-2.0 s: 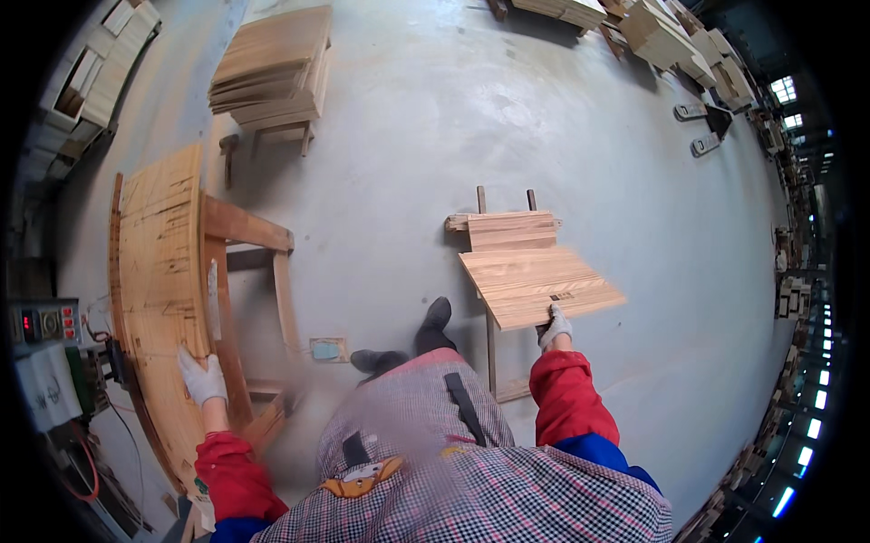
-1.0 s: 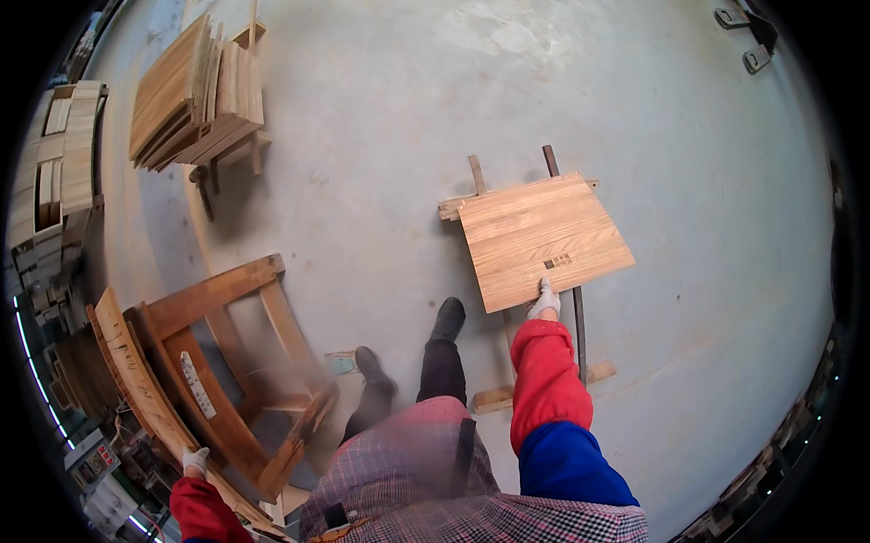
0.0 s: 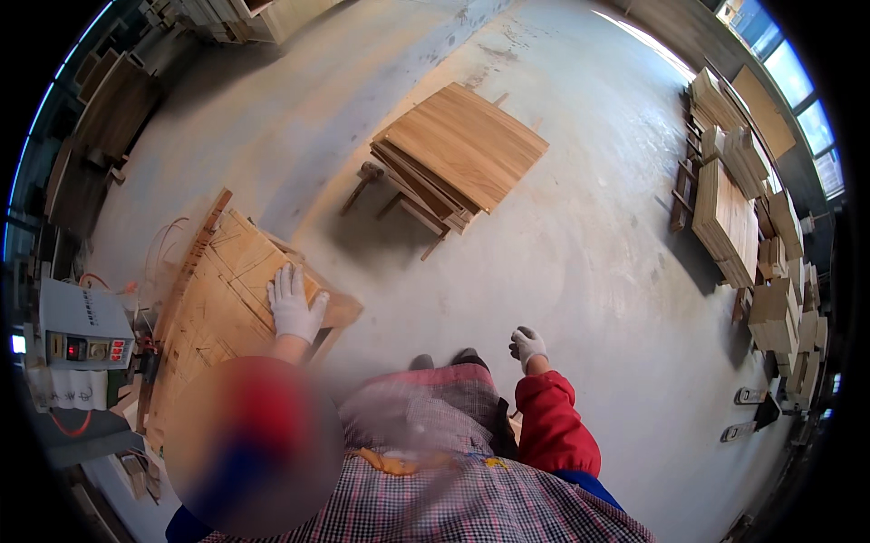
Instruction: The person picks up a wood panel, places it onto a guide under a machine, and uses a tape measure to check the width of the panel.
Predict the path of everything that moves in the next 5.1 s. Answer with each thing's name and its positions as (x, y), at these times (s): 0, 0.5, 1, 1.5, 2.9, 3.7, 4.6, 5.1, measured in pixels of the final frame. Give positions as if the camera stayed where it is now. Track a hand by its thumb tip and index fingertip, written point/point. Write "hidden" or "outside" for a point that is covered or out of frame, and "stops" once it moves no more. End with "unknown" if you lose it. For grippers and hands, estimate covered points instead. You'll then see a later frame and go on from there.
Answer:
wood panel: (465, 144) (463, 148) (483, 141) (463, 126) (239, 352) (214, 370) stops
left hand: (320, 296)/(296, 268) (309, 291)/(303, 278) (315, 280)/(308, 267) (337, 297)/(330, 285) (240, 470)/(220, 474) (226, 475)/(216, 474) stops
right hand: (514, 332)/(516, 327) (480, 226)/(501, 211) (525, 186)/(523, 195) (556, 158)/(542, 162) (306, 370)/(260, 330) (299, 363)/(272, 317) stops

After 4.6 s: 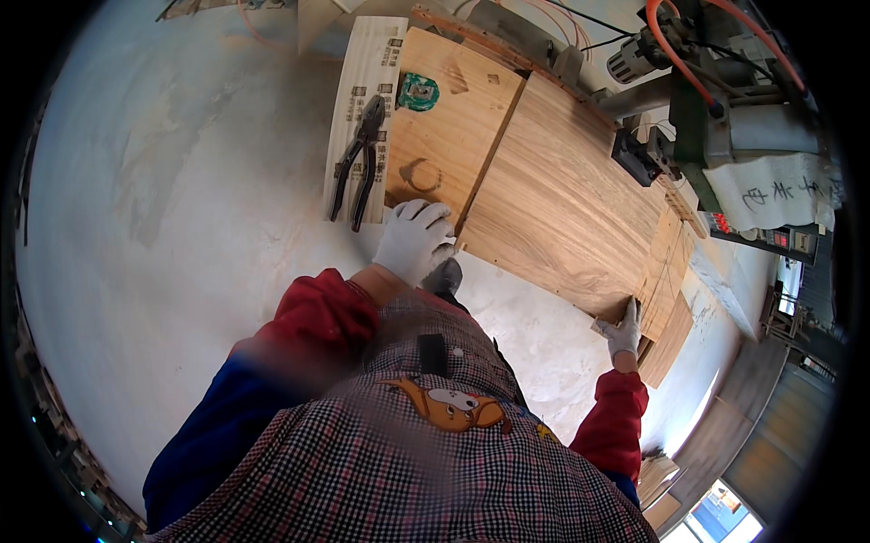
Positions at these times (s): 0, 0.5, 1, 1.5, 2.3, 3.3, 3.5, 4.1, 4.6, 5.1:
left hand: (451, 249)/(448, 235) (450, 249)/(446, 233) (437, 249)/(434, 227) (431, 244)/(423, 225) (433, 242)/(421, 222) (433, 246)/(421, 225) (433, 247)/(421, 226) (438, 246)/(425, 228) (436, 239)/(421, 219) (435, 239)/(420, 222)

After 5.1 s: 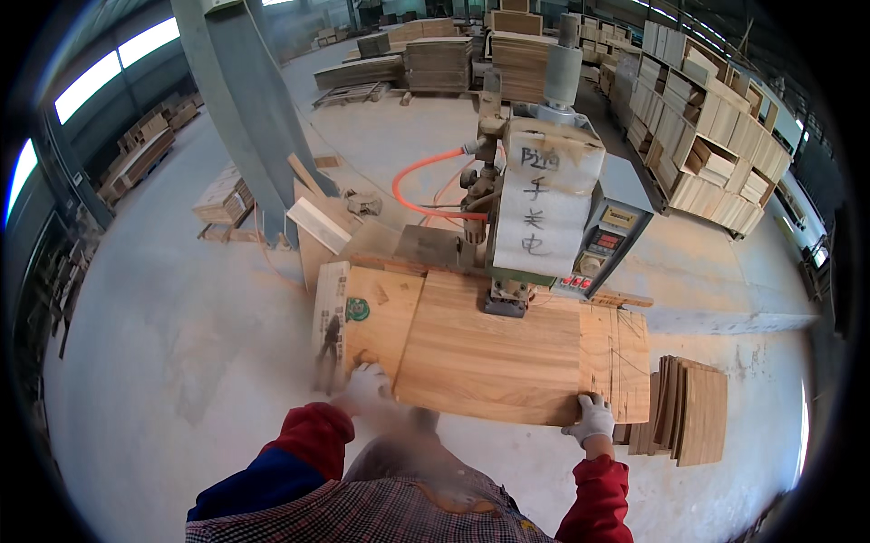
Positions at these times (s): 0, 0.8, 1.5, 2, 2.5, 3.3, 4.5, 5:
wood panel: (491, 352) (492, 351) (574, 373) (612, 374) stops
green tape measure: (356, 310) (356, 310) (356, 310) (371, 308) (501, 445) (645, 450) (673, 346) (672, 335)
left hand: (395, 403)/(382, 393) (391, 403)/(381, 389) (460, 420)/(466, 408) (379, 320)/(375, 295) (485, 461)/(514, 434) (530, 379)/(525, 380) (554, 330)/(545, 333) (557, 324)/(552, 322)
right hand: (566, 432)/(582, 399) (570, 432)/(585, 396) (631, 453)/(651, 442) (579, 480)/(596, 467) (497, 452)/(511, 435) (633, 459)/(634, 452) (664, 352)/(670, 355) (665, 347)/(671, 351)

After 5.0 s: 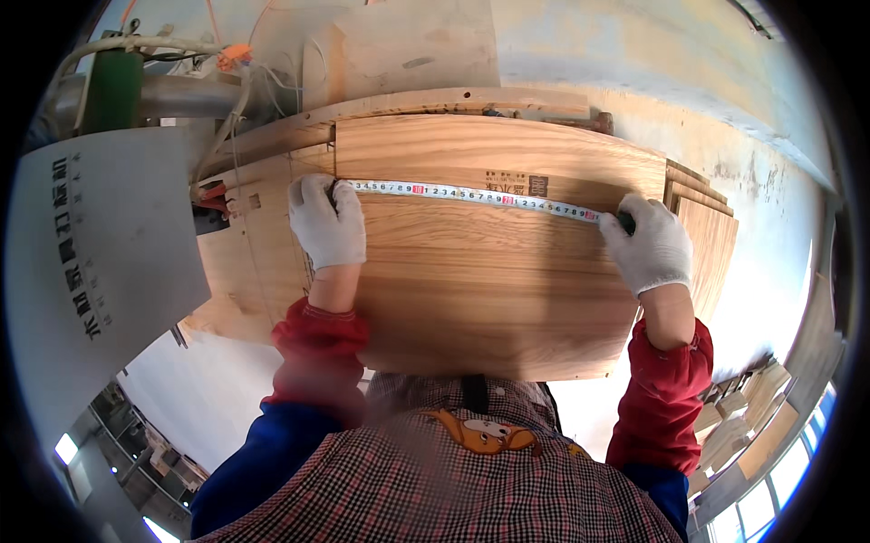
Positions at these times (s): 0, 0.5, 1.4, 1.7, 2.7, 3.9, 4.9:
wood panel: (489, 251) (489, 251) (489, 251) (489, 251) (489, 251) (483, 244) (445, 281)
green tape measure: (623, 221) (622, 214) (622, 211) (622, 210) (610, 174) (465, 417) (541, 363)
left hand: (339, 185)/(330, 184) (337, 190)/(329, 190) (337, 191)/(329, 185) (337, 190)/(329, 185) (460, 398)/(465, 390) (432, 120)/(427, 98) (377, 362)/(373, 355)
right hand: (612, 217)/(629, 225) (612, 214)/(631, 223) (611, 213)/(628, 223) (612, 213)/(628, 223) (602, 174)/(611, 175) (464, 392)/(458, 390) (575, 313)/(590, 305)

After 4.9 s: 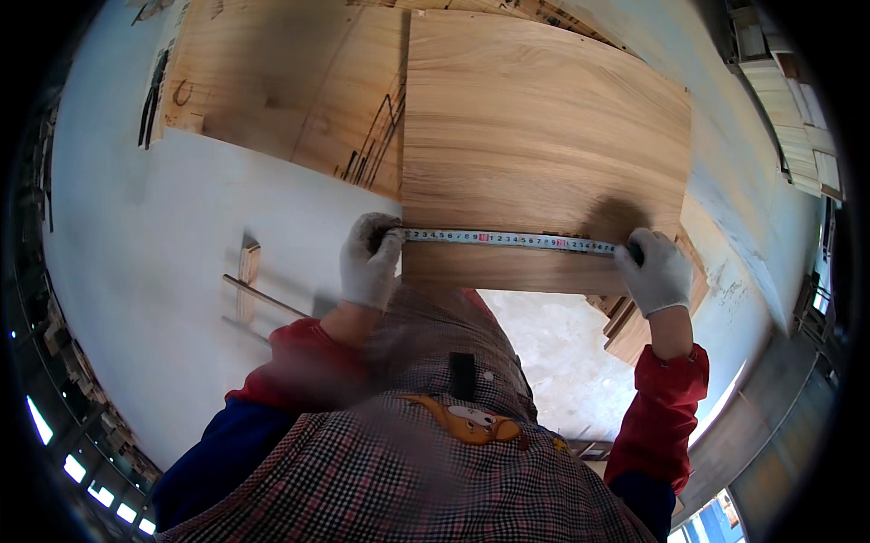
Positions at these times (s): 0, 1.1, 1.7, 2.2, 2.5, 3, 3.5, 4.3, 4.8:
wood panel: (541, 160) (541, 160) (541, 160) (541, 160) (541, 160) (541, 160) (574, 192) (394, 424) (362, 421)
green tape measure: (633, 252) (630, 252) (630, 253) (438, 288) (277, 129) (232, 59) (209, 21) stops
left hand: (395, 234)/(396, 223) (386, 233)/(387, 221) (395, 224)/(396, 216) (427, 313)/(440, 238) (275, 149)/(273, 105) (240, 10)/outside (389, 57)/(404, 30) (469, 357)/(485, 359) (458, 350)/(465, 345)
right hand: (627, 249)/(637, 250) (621, 250)/(634, 254) (617, 250)/(630, 254) (458, 250)/(456, 218) (296, 188)/(334, 152) (377, 283)/(381, 276) (471, 290)/(468, 273) (372, 400)/(368, 392) (341, 401)/(336, 395)

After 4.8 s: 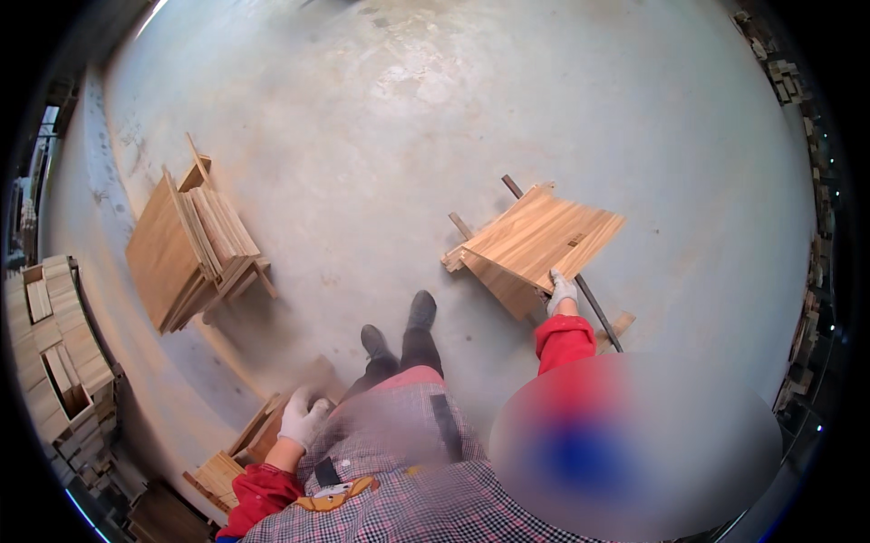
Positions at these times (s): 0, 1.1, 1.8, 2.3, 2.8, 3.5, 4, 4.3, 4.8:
wood panel: (544, 238) (497, 233) hidden hidden hidden hidden hidden hidden hidden
wood panel: (160, 254) (160, 254) (161, 261) (169, 246) (109, 273) (236, 428) (341, 537) stops
left hand: (321, 403)/(319, 389) (275, 341)/(278, 326) (175, 325)/(169, 324) (207, 316)/(193, 313) (138, 296)/(142, 291) (293, 465)/(294, 454) (376, 531)/(374, 521) (373, 537)/(376, 528) (396, 540)/(397, 531)
right hand: (553, 269)/(555, 272) (420, 249)/(420, 243) (223, 244)/(231, 236) (230, 214)/(241, 214) (185, 231)/(208, 230) (220, 324)/(226, 315) (304, 496)/(271, 488) (314, 488)/(279, 499) (306, 483)/(268, 491)

